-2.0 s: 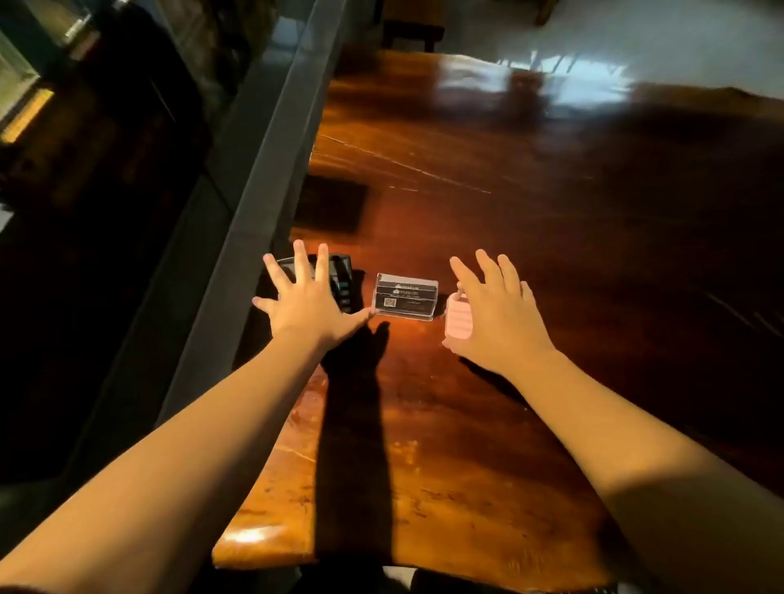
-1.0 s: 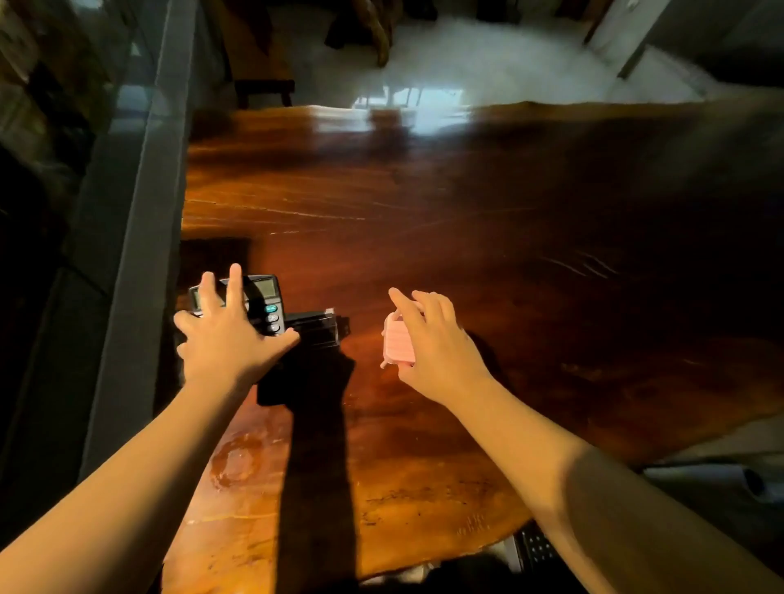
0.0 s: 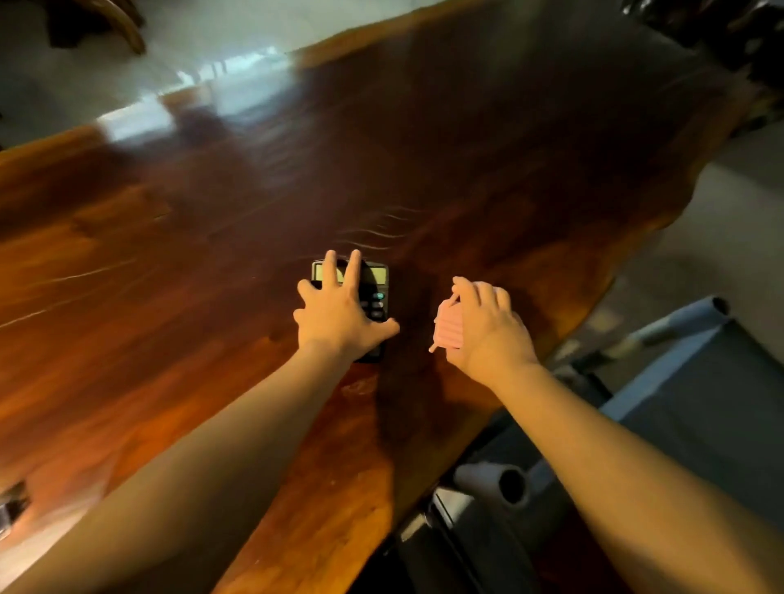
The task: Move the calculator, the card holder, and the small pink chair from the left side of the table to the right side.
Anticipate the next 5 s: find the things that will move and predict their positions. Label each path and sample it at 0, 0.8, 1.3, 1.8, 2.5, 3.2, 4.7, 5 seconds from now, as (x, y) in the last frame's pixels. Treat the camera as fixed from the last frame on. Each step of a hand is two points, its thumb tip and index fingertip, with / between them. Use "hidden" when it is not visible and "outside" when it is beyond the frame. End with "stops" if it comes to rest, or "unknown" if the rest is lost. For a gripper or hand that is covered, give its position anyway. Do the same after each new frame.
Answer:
black calculator: (353, 307) (426, 325) stops
clear business card holder: (9, 512) (9, 512) (9, 512) (9, 512) (9, 512) outside (348, 313) (353, 313)
small pink chair: (453, 325) (489, 341) (499, 337) stops
left hand: (399, 324)/(356, 252) (463, 350)/(440, 285) (449, 343)/(417, 284) (289, 382)/(231, 323) outside outside (240, 432)/(209, 388) (248, 432)/(215, 390)
right hand: (449, 352)/(460, 278) (483, 361)/(498, 297) (474, 346)/(501, 287) (342, 376)/(349, 304) outside outside (346, 324)/(336, 293) (354, 324)/(344, 292)

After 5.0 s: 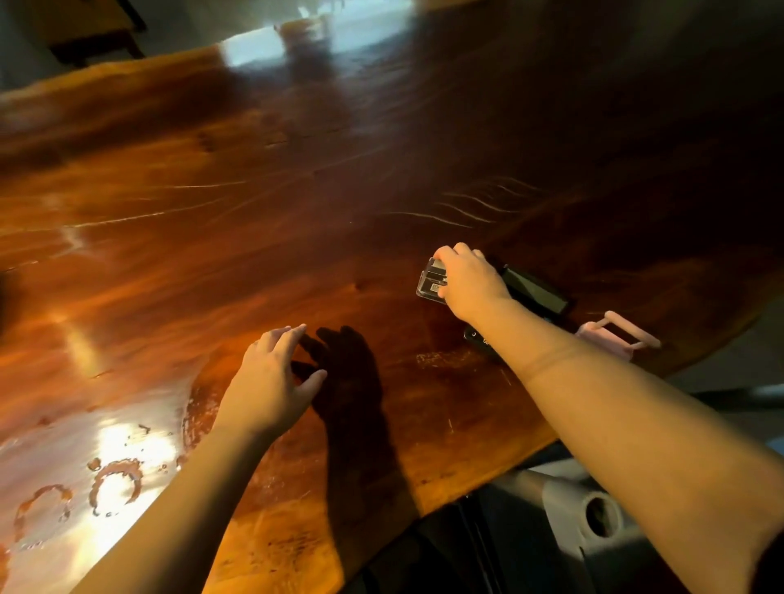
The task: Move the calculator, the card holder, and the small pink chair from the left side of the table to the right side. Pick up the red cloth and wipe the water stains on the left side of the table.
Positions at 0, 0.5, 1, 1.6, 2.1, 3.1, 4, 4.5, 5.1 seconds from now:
left hand: (323, 372)/(301, 323) (305, 380)/(282, 326) (295, 502)/(303, 387) outside outside outside/(679, 550) outside outside outside
right hand: (443, 292)/(439, 257) (415, 307)/(425, 249) (400, 518)/(455, 414) outside outside outside outside outside outside

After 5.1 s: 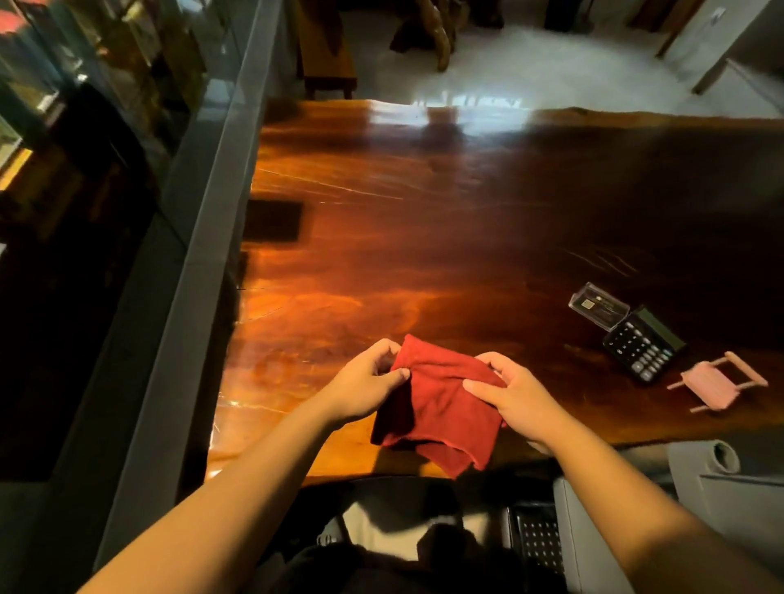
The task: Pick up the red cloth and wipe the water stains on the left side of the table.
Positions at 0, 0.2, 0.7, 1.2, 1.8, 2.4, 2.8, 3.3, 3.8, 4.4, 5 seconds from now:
red cloth: (439, 405) (436, 371) (410, 362) (416, 352) (333, 347) (337, 416) (426, 387) (381, 340) (317, 360) (391, 432) (392, 352)
left hand: (404, 370)/(406, 369) (406, 345)/(407, 340) (362, 370)/(317, 337) (303, 435)/(227, 402) (302, 456)/(221, 409) (323, 462)/(237, 412) (324, 467)/(240, 409) stops
right hand: (463, 383)/(463, 372) (454, 348)/(455, 337) (407, 332)/(408, 304) (376, 364)/(383, 324) (279, 368)/(290, 325) (303, 449)/(287, 401) (392, 406)/(382, 363) (334, 352)/(336, 314) (269, 381)/(274, 338) (363, 448)/(350, 403) (346, 353)/(356, 318)

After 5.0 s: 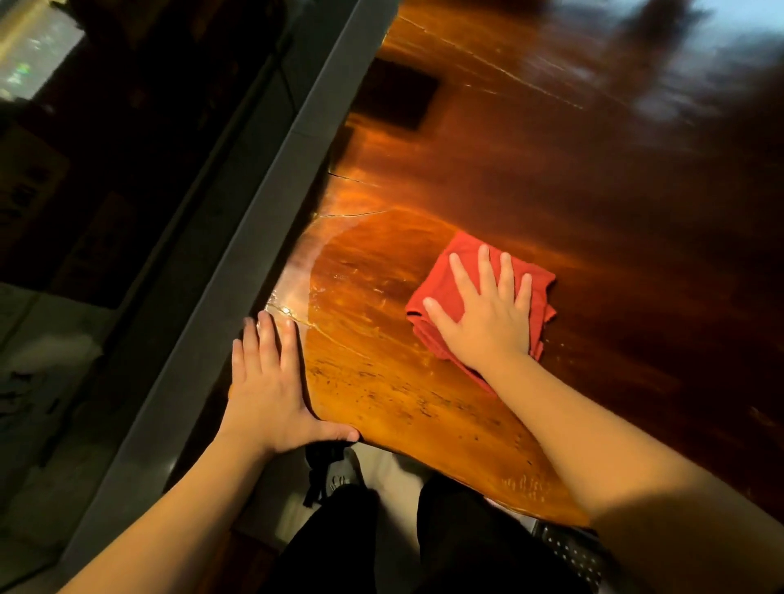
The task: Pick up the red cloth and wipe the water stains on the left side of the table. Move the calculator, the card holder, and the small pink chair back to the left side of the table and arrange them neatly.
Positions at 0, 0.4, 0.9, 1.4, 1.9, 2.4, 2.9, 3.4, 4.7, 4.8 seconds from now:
black calculator: hidden hidden outside outside outside outside outside outside (462, 228) (464, 228)
clear business card holder: outside outside outside outside outside outside outside (697, 292) (394, 213) (398, 215)
red cloth: (481, 309) (416, 319) (438, 397) (447, 401) stops
left hand: (356, 431)/(287, 321) (355, 432)/(286, 320) (353, 414)/(283, 320) (529, 355)/(482, 260) outside outside outside (701, 281)/(753, 267) (387, 204)/(407, 179) (391, 207)/(412, 182)
right hand: (431, 299)/(458, 257) (361, 329)/(381, 276) (400, 416)/(419, 354) (631, 419)/(647, 356) outside outside outside (755, 411)/outside (452, 281)/(462, 171) (453, 281)/(464, 169)

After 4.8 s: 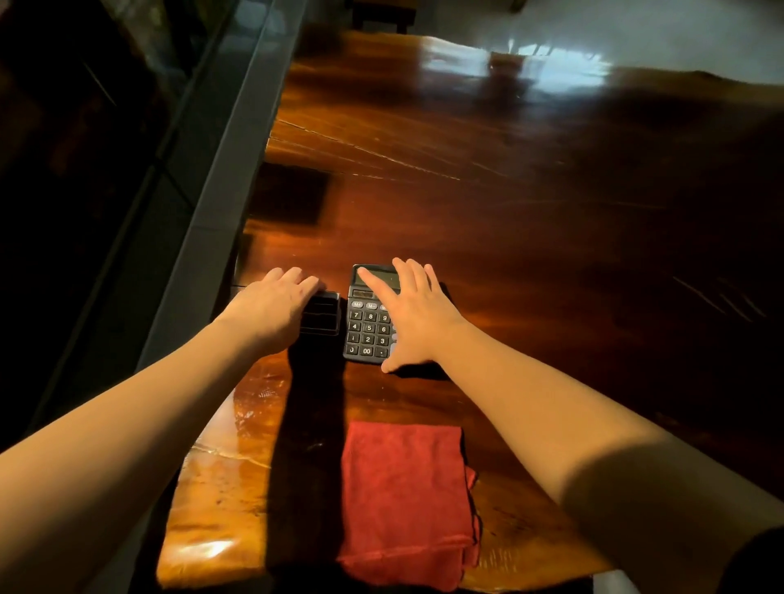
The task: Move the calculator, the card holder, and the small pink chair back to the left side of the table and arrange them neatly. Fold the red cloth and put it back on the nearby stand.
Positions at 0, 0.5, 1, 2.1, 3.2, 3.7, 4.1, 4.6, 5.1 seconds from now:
small pink chair: outside outside outside (767, 435) (461, 315) (470, 315) stops
red cloth: (405, 503) (405, 503) (405, 503) (405, 503) (405, 503) (405, 503) (405, 503) (405, 503) (400, 489)
left hand: (304, 313)/(320, 284) (386, 322)/(385, 288) (612, 393)/(611, 336) (606, 412)/(596, 355) (381, 406)/(362, 358) (368, 400)/(352, 349) (366, 398)/(352, 337) (394, 489)/(367, 419) (379, 467)/(356, 421)
right hand: (381, 371)/(365, 265) (474, 339)/(483, 288) (750, 427)/outside (763, 468)/outside (466, 349)/(466, 272) (460, 352)/(476, 268) (460, 405)/(488, 330) (489, 499)/(501, 421) (451, 475)/(467, 433)

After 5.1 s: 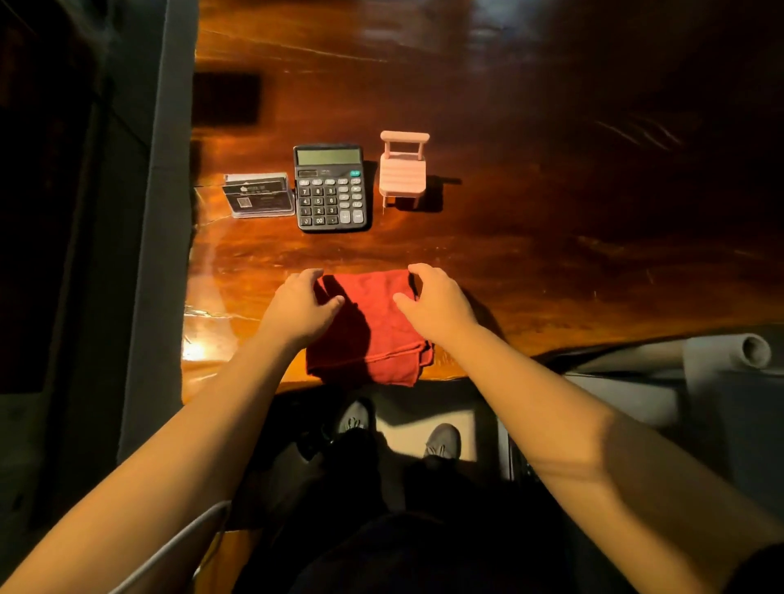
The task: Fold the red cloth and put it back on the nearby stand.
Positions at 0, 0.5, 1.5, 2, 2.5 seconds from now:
red cloth: (368, 327) (366, 329) (573, 245) outside (780, 494)
left hand: (340, 300)/(318, 274) (340, 290)/(327, 302) (555, 159)/(567, 151) outside outside
right hand: (397, 294)/(410, 266) (393, 296)/(403, 287) (678, 259)/(688, 233) outside outside

